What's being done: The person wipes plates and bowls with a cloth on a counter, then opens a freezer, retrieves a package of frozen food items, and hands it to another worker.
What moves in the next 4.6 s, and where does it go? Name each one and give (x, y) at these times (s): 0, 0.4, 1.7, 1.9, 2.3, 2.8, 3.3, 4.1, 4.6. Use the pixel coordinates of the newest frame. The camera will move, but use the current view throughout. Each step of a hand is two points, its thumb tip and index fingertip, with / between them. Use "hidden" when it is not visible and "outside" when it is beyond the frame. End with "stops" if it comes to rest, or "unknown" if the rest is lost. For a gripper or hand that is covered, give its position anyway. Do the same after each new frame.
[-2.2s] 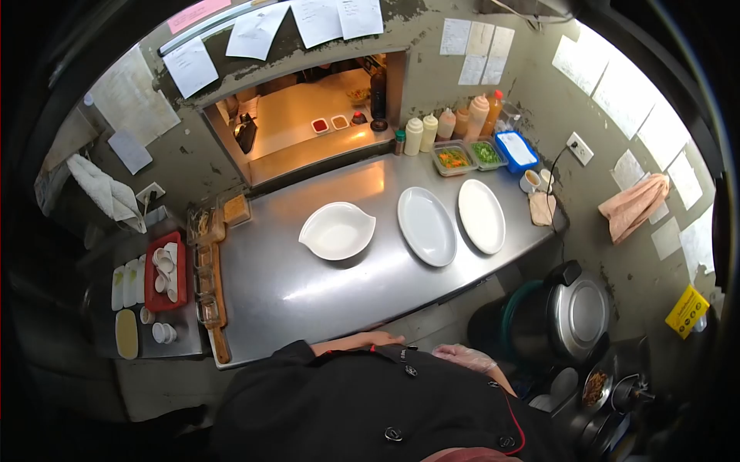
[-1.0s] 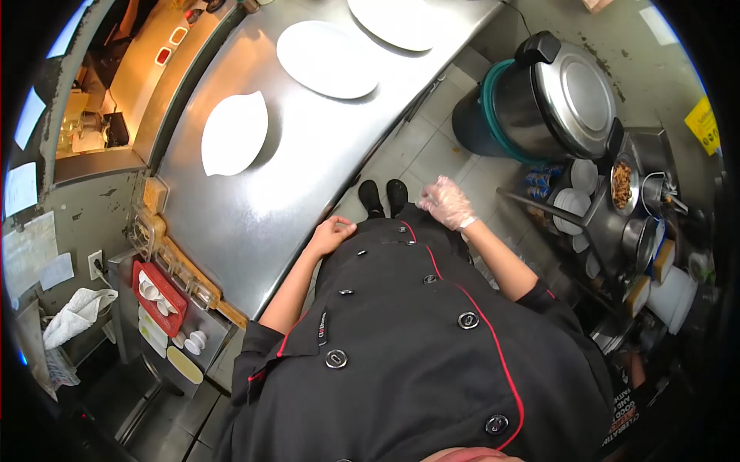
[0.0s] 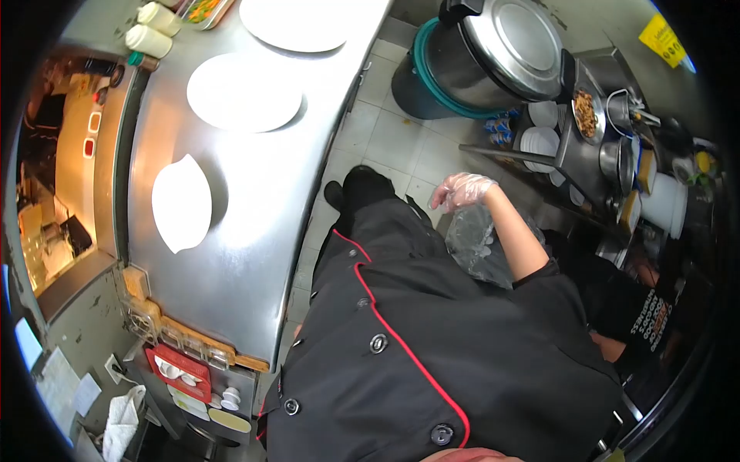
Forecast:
stainless steel mixing bowl: hidden hidden (484, 351) (484, 351) (484, 351) (470, 359) outside hidden hidden
left hand: (311, 320)/(312, 318) (311, 289)/(307, 278) (456, 261)/(448, 260) (475, 254)/(467, 255) (485, 305)/(478, 312) (474, 341)/(469, 346) outside outside (407, 361)/(397, 369)
right hand: (447, 210)/(438, 206) (450, 157)/(450, 151) (381, 286)/(380, 286) (392, 298)/(389, 295) (426, 318)/(423, 316) (418, 312)/(418, 308) (383, 304)/(383, 300) (357, 252)/(355, 252) (353, 268)/(351, 266)

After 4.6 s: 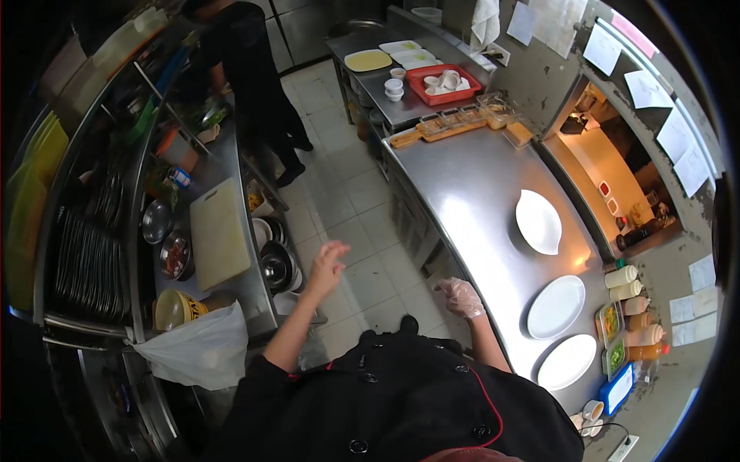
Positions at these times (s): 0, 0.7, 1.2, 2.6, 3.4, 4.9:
left hand: (340, 258)/(346, 247) (336, 348)/(334, 335) (346, 343)/(343, 333) (339, 246)/(342, 247) (488, 284)/(488, 282) unknown
right hand: (443, 292)/(440, 291) (426, 306)/(421, 302) (492, 258)/(484, 248) (501, 310)/(505, 313) (589, 409)/(584, 409) unknown

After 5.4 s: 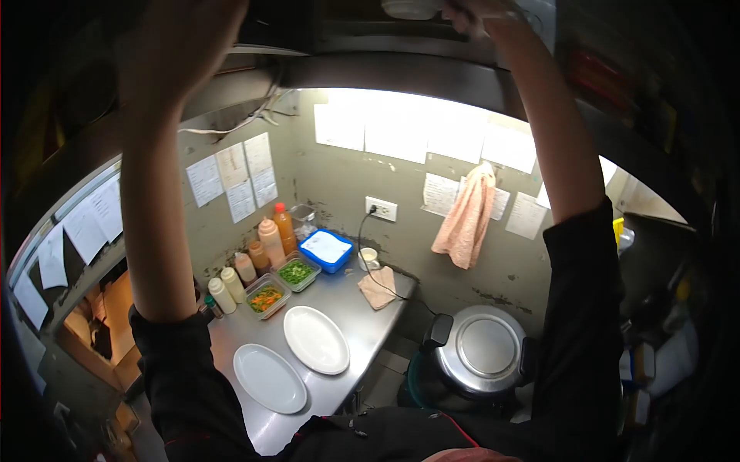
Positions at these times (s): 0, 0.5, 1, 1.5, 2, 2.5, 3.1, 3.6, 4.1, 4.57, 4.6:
microwave door: (264, 28) (354, 0) (354, 0) (354, 0) (354, 0) (390, 1) (399, 9) hidden hidden hidden hidden
left hand: outside (137, 143)/(102, 46) (312, 169)/(316, 148) (387, 211)/(387, 214) (351, 131)/(353, 91) (367, 160)/(406, 129) (363, 232)/(387, 227) (315, 422)/(315, 422) outside outside outside
right hand: (442, 2)/(452, 5) (421, 10)/(424, 6) outside outside outside (433, 16)/outside (527, 52)/(534, 53) (392, 378)/(403, 373) (338, 378)/(337, 371) (332, 409)/(326, 402) (333, 406)/(327, 398)

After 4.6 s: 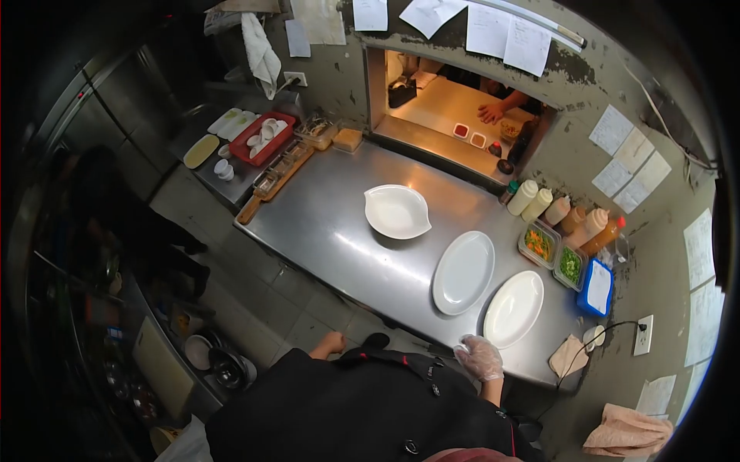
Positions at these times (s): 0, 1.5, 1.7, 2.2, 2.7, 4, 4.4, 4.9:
left hand: (347, 340)/(342, 342) (379, 335)/(374, 334) (349, 323)/(343, 325) (317, 308)/(319, 309) (305, 321)/(306, 322) (314, 316)/(318, 317) (310, 318)/(314, 320) (307, 343)/(310, 343)
right hand: (458, 350)/(464, 342) (457, 363)/(464, 359) (454, 356)/(462, 353) (429, 320)/(439, 317) (397, 309)/(407, 305) (396, 315)/(400, 319) (391, 315)/(400, 321) (395, 324)/(405, 325)

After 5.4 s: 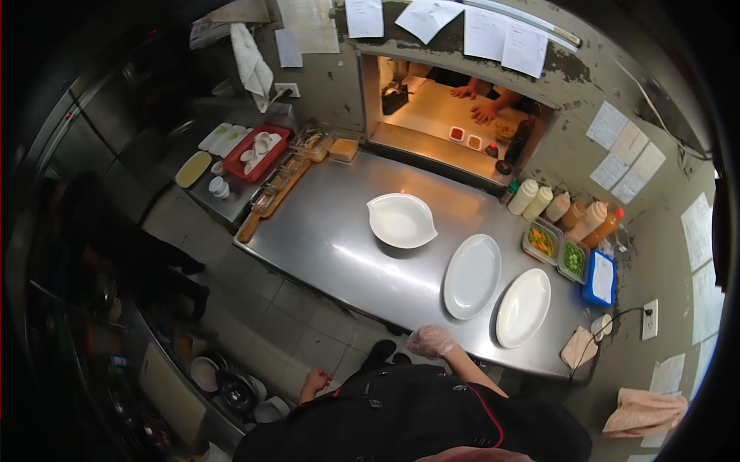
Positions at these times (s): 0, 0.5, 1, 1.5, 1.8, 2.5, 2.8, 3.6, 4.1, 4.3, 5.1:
left hand: (326, 376)/(331, 375) (322, 404)/(326, 404) (292, 401)/(294, 401) (263, 389)/(267, 388) (276, 391)/(279, 390) (279, 374)/(281, 374) (285, 378)/(286, 379) (283, 381)/(289, 383) (260, 378)/(262, 378) (239, 343)/(241, 343) (217, 235)/(218, 234)
right hand: (408, 346)/(414, 343) (391, 362)/(401, 359) (329, 356)/(337, 356) (308, 350)/(316, 350) (305, 336)/(313, 334) (379, 217)/(425, 193) (377, 228)/(410, 195) (331, 283)/(346, 283) (285, 325)/(291, 324) (251, 311)/(261, 309) (221, 251)/(224, 253)

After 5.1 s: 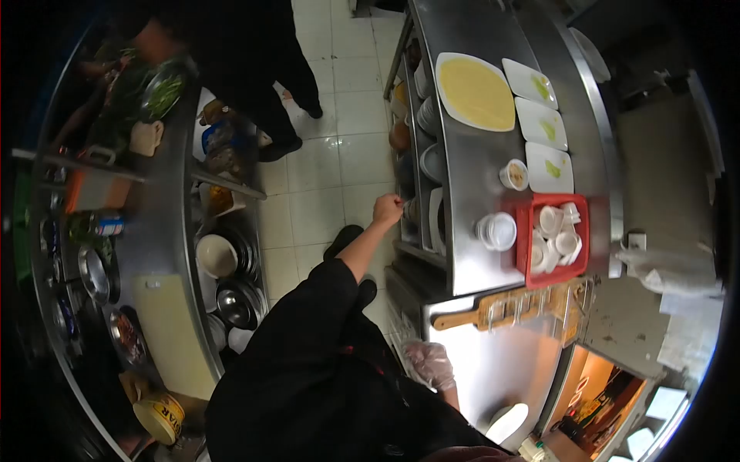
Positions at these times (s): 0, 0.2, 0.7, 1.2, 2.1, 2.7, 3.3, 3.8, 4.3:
stack of pale oval plates: (431, 162) (431, 162) (425, 158) (427, 154) (330, 236) (296, 431) (250, 456) (253, 450) (321, 432)
left hand: (399, 206)/(401, 204) (418, 173)/(416, 172) (426, 167)/(419, 162) (428, 159)/(429, 158) (293, 281)/(295, 265) outside/(298, 450) outside (254, 460)/(254, 454) outside/(309, 457)
right hand: (411, 351)/(409, 349) (404, 318)/(403, 317) (402, 269)/(401, 269) (403, 275)/(400, 276) (400, 303)/(405, 283) (322, 382)/(324, 375) (304, 439)/(305, 429) (371, 434)/(370, 422) (402, 455)/(392, 450)

